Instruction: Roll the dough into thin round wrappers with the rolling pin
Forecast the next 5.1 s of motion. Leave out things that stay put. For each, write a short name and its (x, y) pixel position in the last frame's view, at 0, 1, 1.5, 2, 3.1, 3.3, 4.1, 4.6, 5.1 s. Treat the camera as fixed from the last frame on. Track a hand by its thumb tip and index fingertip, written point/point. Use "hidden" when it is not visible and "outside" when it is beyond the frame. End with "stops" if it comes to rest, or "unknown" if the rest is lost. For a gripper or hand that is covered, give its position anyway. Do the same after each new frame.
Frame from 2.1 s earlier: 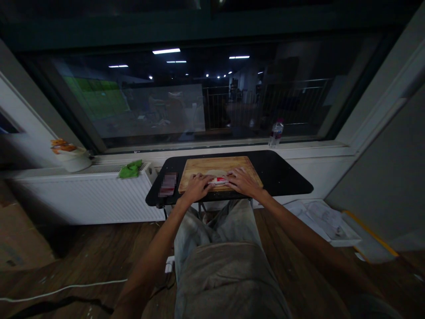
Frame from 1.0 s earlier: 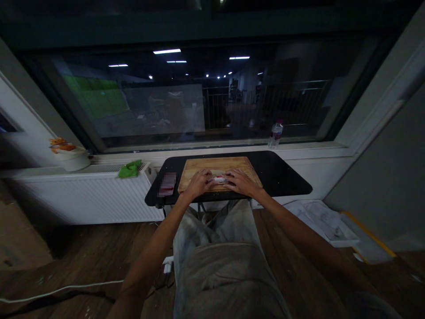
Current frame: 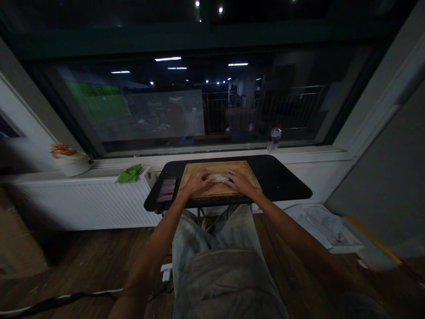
wooden rolling pin with red and white label: (219, 178) (219, 177) (218, 175) (219, 178) (219, 178) (218, 177) (215, 181) (210, 162) (213, 162)
flat round piece of dough: (218, 178) (219, 177) (218, 175) (219, 178) (218, 187) (217, 187) (217, 189) (214, 182) (216, 179)
left hand: (213, 177)/(213, 174) (210, 177)/(213, 171) (209, 174)/(211, 167) (209, 175)/(208, 173) (207, 176)/(208, 173) (207, 175)/(208, 171) (208, 183)/(208, 180) (200, 172)/(197, 173) (202, 172)/(200, 171)
right hand: (224, 182)/(220, 175) (225, 173)/(222, 173) (223, 168)/(223, 168) (225, 172)/(223, 169) (224, 171)/(224, 170) (223, 169)/(225, 169) (222, 192)/(218, 180) (223, 182)/(219, 180) (229, 180)/(221, 181)

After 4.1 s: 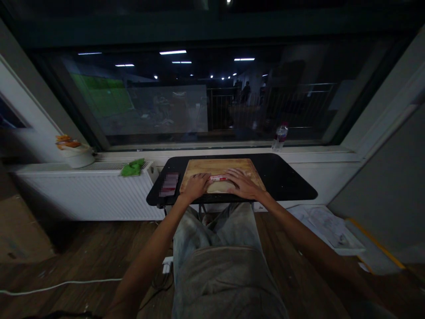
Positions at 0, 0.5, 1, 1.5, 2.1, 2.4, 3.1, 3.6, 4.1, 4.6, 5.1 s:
wooden rolling pin with red and white label: (218, 178) (213, 158) (217, 159) (216, 160) (212, 164) (217, 170) (221, 177) (219, 179) (222, 166) (223, 162) (224, 158)
flat round piece of dough: (219, 186) (217, 179) (218, 176) (221, 178) stops
left hand: (211, 180)/(211, 177) (203, 169)/(200, 169) (205, 169)/(203, 167) (207, 171)/(203, 166) (201, 172)/(201, 170) (206, 174)/(205, 172) (208, 174)/(206, 176) (205, 181)/(207, 175) (196, 169)/(197, 163) (213, 176)/(208, 174) (215, 176)/(211, 175)
right hand: (225, 189)/(220, 177) (226, 179)/(222, 177) (232, 177)/(224, 178) (221, 176)/(223, 171) (222, 177)/(218, 169) (231, 164)/(229, 160) (231, 172)/(230, 170) (231, 177)/(231, 172) (231, 172)/(230, 167) unknown

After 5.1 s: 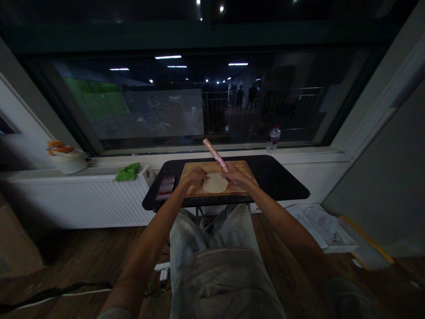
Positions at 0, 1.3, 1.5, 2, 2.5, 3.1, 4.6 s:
wooden rolling pin with red and white label: (219, 160) (219, 166) (219, 167) (219, 167) (214, 171) (217, 181) (217, 183)

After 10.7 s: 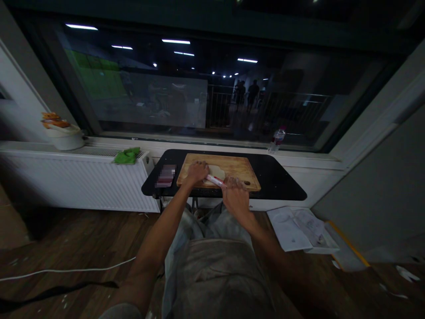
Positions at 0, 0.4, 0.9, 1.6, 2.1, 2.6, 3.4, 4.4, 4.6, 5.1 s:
left hand: (207, 167)/(206, 166) (205, 167)/(206, 167) (204, 167)/(204, 167) (203, 170)/(202, 169) (201, 173)/(202, 171) (203, 169)/(203, 167) stops
right hand: (223, 183)/(227, 176) (215, 192)/(222, 180) (215, 192)/(223, 179) (227, 174)/(228, 171) (226, 182)/(228, 175) (227, 172)/(227, 171) unknown

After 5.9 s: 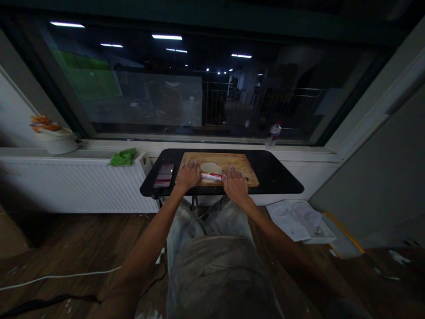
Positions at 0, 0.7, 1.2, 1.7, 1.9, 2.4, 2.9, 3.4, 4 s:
wooden rolling pin with red and white label: (212, 177) (211, 170) (218, 161) (222, 156) (220, 163) (215, 175) (216, 174) (219, 170) (219, 169)
left hand: (198, 168)/(197, 161) (200, 164)/(196, 160) (206, 162)/(200, 156) (216, 179)/(218, 166) (214, 173)/(214, 167) (206, 164)/(208, 162) (206, 166)/(209, 164) (209, 163)/(207, 165) (208, 164)/(205, 166)
right hand: (224, 175)/(226, 168) (221, 164)/(220, 164) (226, 167)/(225, 162) (230, 165)/(229, 161) (227, 169)/(227, 168) (220, 178)/(220, 174) (223, 173)/(225, 165) (227, 159)/(227, 156) (225, 159)/(222, 156)

